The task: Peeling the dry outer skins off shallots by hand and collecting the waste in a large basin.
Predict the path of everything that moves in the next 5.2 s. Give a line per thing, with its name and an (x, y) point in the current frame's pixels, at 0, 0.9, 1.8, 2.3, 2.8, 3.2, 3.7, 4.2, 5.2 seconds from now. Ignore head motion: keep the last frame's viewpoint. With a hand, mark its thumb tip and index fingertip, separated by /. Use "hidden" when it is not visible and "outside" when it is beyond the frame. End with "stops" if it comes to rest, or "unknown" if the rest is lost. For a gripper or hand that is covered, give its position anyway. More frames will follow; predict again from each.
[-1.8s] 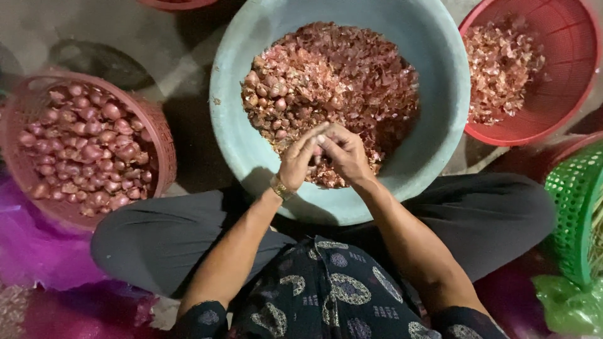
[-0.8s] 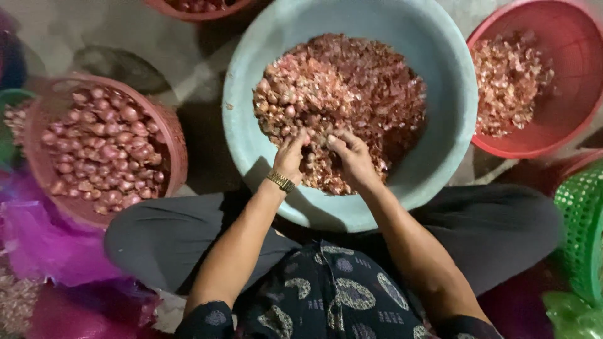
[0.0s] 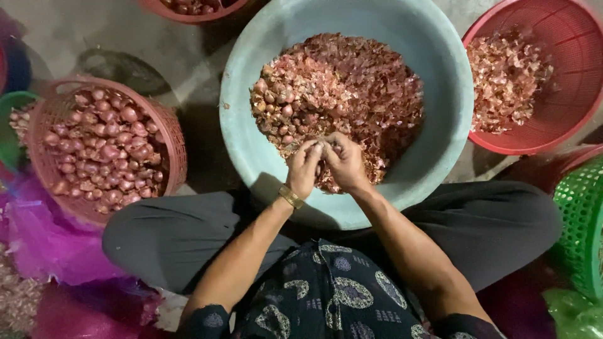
left hand: (323, 144)/(325, 141) (317, 137)/(326, 125) (303, 129)/(316, 121) (294, 108)/(303, 110) (329, 132)/(328, 127) (326, 134)/(328, 119) (320, 132)/(321, 137) (322, 136)/(331, 141) (278, 86)/(276, 83)
right hand: (323, 142)/(322, 143) (326, 136)/(319, 140) (328, 138)/(322, 124) (338, 122)/(337, 130) (317, 148)/(314, 153) (334, 125)/(319, 138) (319, 140)/(315, 129) (349, 123)/(343, 133) (340, 132)/(339, 142)

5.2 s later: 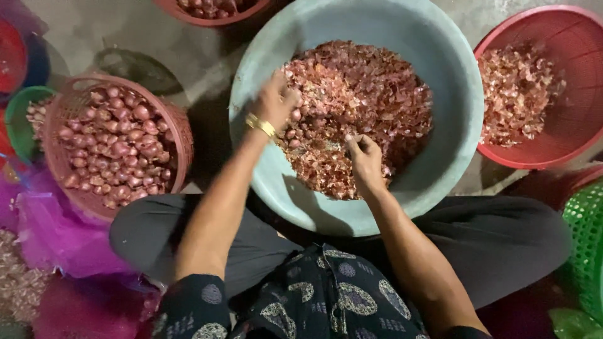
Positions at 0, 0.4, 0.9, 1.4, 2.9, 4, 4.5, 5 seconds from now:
small pink shallot: hidden hidden hidden (316, 133) (329, 145) (363, 132) (352, 146) (347, 156)
left hand: (289, 92)/(287, 88) (301, 157)/(299, 135) (314, 140)/(312, 129) (319, 131)/(321, 125) (323, 138)/(332, 134) (290, 119)/(290, 112) (327, 138)/(327, 131) (316, 134)/(311, 131)
right hand: (348, 139)/(347, 149) (342, 137)/(343, 145) (342, 138)/(343, 145) (342, 136)/(339, 133) (329, 143)/(326, 131) (362, 124)/(358, 122) (378, 123)/(360, 131) (347, 129)/(347, 136)

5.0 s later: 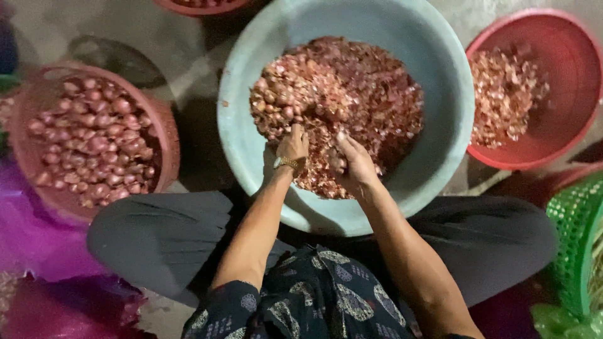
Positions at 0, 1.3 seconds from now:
small pink shallot: (339, 162) (343, 147)
left hand: (305, 136)/(301, 133) (331, 157)/(336, 141)

